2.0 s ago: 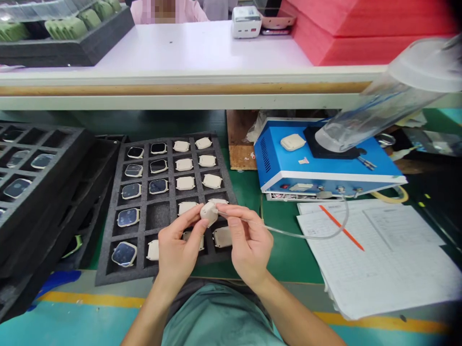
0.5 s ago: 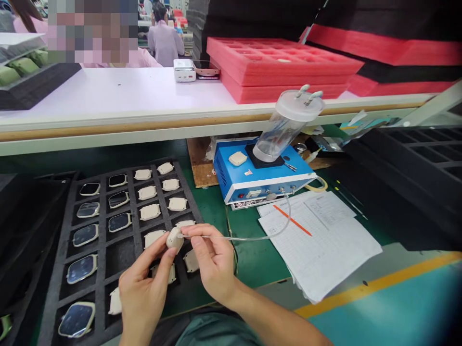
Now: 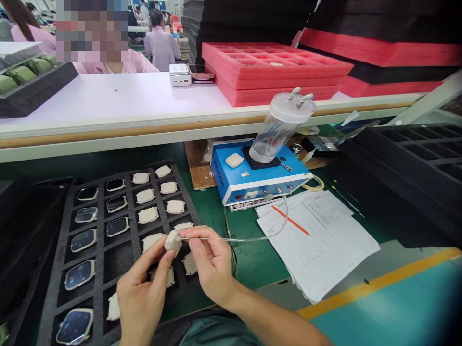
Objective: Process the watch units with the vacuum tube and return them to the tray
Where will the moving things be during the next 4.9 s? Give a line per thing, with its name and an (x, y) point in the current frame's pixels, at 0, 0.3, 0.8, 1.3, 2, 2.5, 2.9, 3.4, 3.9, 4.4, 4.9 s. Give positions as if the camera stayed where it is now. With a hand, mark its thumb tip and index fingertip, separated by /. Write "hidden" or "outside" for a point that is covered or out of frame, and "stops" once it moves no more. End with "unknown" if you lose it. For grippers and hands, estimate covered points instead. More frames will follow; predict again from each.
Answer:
clear vacuum tube: (248, 240) (247, 240) (248, 240) (249, 240) (249, 240) (250, 241) (248, 253) (249, 256) (251, 254) (247, 249) (246, 248)
beige smartwatch unit: (173, 242) (173, 242) (173, 242) (173, 243) (173, 243) (174, 243) (121, 254) (121, 264) stops
beige smartwatch unit: (118, 226) (118, 226) (118, 226) (118, 226) (118, 226) (118, 226) (118, 226) (119, 235) (169, 254) (172, 252) (172, 252)
left hand: (171, 250)/(166, 239) (171, 250)/(166, 240) (171, 250)/(166, 239) (171, 250)/(166, 239) (170, 251)/(165, 239) (173, 252)/(168, 239) (115, 255)/(131, 245) (117, 245)/(125, 235) (161, 261)/(168, 247) (167, 258)/(171, 247) (168, 258)/(171, 246)
right hand: (194, 238)/(183, 239) (194, 238)/(182, 239) (193, 238)/(182, 238) (194, 239)/(183, 239) (193, 238)/(183, 237) (193, 240)/(183, 238) (196, 247)/(188, 245) (194, 250)/(188, 248) (196, 248)/(185, 246) (192, 247)/(180, 249) (191, 247)/(179, 249)

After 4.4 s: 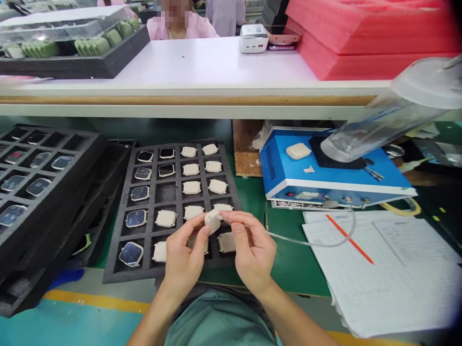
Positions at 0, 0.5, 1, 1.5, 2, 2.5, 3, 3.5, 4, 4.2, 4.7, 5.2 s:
clear vacuum tube: (308, 244) (306, 243) (307, 241) (312, 241) (306, 235) (308, 234) (310, 238) (311, 240) (309, 235) stops

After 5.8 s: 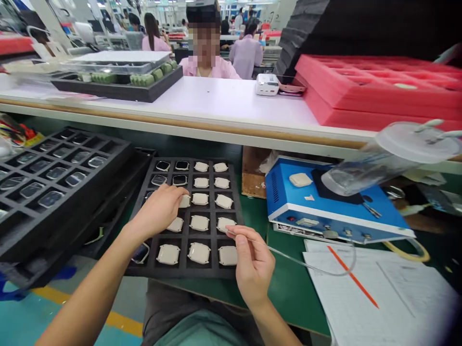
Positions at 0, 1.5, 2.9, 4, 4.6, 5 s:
clear vacuum tube: (309, 266) (307, 266) (307, 265) (304, 257) stops
beige smartwatch unit: (180, 180) (217, 223) (218, 226) (217, 221) stops
left hand: (180, 198)/(189, 199) (219, 229)/(211, 219) (222, 231)/(213, 221) (222, 229)/(209, 216) stops
right hand: (240, 236)/(230, 233) (244, 234)/(236, 229) (245, 234)/(236, 229) (247, 229)/(237, 222) stops

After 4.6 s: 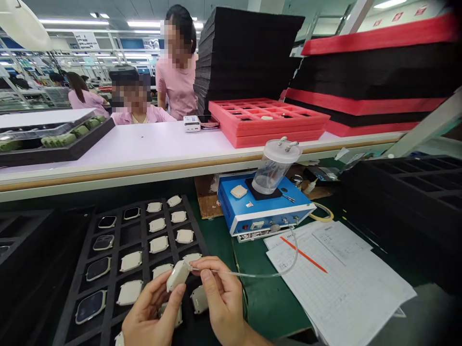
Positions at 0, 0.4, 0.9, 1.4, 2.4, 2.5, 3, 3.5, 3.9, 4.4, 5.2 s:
clear vacuum tube: (258, 276) (259, 275) (261, 278) (259, 276) (262, 274) (257, 277) (269, 286) (268, 286) (268, 289) (264, 285) (260, 283)
beige smartwatch unit: (178, 275) (179, 273) (182, 275) (180, 274) (181, 272) (177, 274) (138, 238) stops
beige smartwatch unit: (131, 213) (131, 213) (131, 213) (131, 213) (131, 213) (131, 213) (131, 213) (131, 216) (181, 274) stops
left hand: (182, 281)/(169, 271) (184, 281)/(172, 270) (186, 281)/(174, 272) (185, 282)/(174, 271) (187, 282)/(173, 270) (182, 283)/(172, 272) (131, 233)/(135, 231) (139, 213)/(139, 211) (185, 280)/(183, 270) (189, 281)/(189, 271) (190, 281)/(189, 270)
right hand: (206, 269)/(193, 269) (207, 269)/(195, 267) (207, 270)/(196, 270) (208, 269)/(196, 269) (208, 267)/(197, 265) (209, 270)/(198, 269) (207, 278)/(196, 278) (206, 278)/(196, 280) (210, 278)/(201, 275) stops

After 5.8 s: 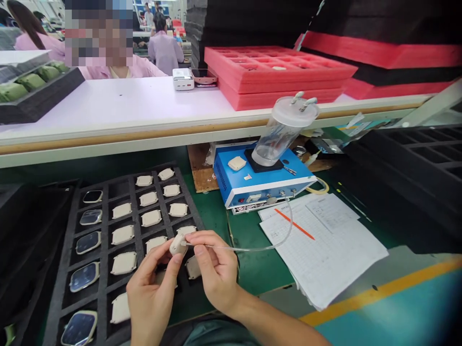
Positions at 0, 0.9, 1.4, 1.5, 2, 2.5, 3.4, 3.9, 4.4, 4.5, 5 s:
clear vacuum tube: (253, 250) (255, 249) (255, 252) (255, 252) (255, 252) (254, 249) (253, 249) (258, 262) (248, 266) (247, 267) (267, 254)
beige smartwatch unit: (178, 245) (178, 245) (179, 247) (179, 248) (179, 248) (178, 245) (178, 247) (118, 196) stops
beige smartwatch unit: (79, 328) (79, 328) (79, 328) (79, 328) (79, 328) (79, 328) (79, 328) (79, 328) outside outside (123, 286)
left hand: (178, 254)/(173, 243) (179, 253)/(174, 242) (180, 255)/(176, 244) (180, 255)/(177, 242) (181, 255)/(178, 244) (179, 254)/(174, 243) (178, 254)/(175, 244) (123, 186)/(126, 185) outside/(93, 335) outside/(100, 333) (123, 296)/(120, 276)
right hand: (199, 245)/(187, 247) (199, 245)/(188, 245) (199, 247)/(188, 248) (199, 248)/(188, 249) (200, 248)/(188, 249) (200, 245)/(188, 246) (201, 245)/(188, 246) (194, 254)/(183, 258) (197, 261)/(192, 261) (197, 262)/(193, 261) (200, 253)/(195, 250)

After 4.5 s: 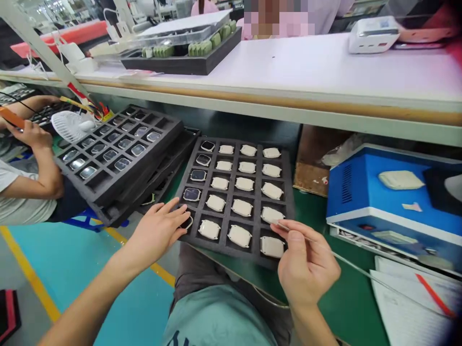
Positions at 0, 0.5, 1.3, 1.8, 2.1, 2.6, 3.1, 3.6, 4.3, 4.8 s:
clear vacuum tube: (375, 280) (426, 292) (404, 284) (398, 278) (398, 279) (396, 269) (400, 271) (397, 274) (397, 270) (408, 287)
beige smartwatch unit: (186, 221) (222, 207) (273, 213) (271, 214) (272, 214) (273, 211) (274, 211) (274, 212) (272, 211) (267, 213)
left hand: (188, 231)/(193, 223) (222, 213)/(220, 200) (274, 223)/(275, 209) (272, 223)/(274, 210) (273, 224)/(275, 210) (274, 221)/(272, 204) (280, 222)/(272, 204) (276, 222)/(273, 206) (275, 223)/(272, 205) (255, 216)/(259, 201)
right hand: (293, 232)/(285, 229) (301, 228)/(293, 222) (301, 226)/(293, 219) (300, 227)/(292, 220) (300, 226)/(293, 220) (308, 222)/(296, 215) (311, 222)/(298, 215) (306, 224)/(294, 217) (308, 222)/(295, 215) (306, 229)/(296, 222)

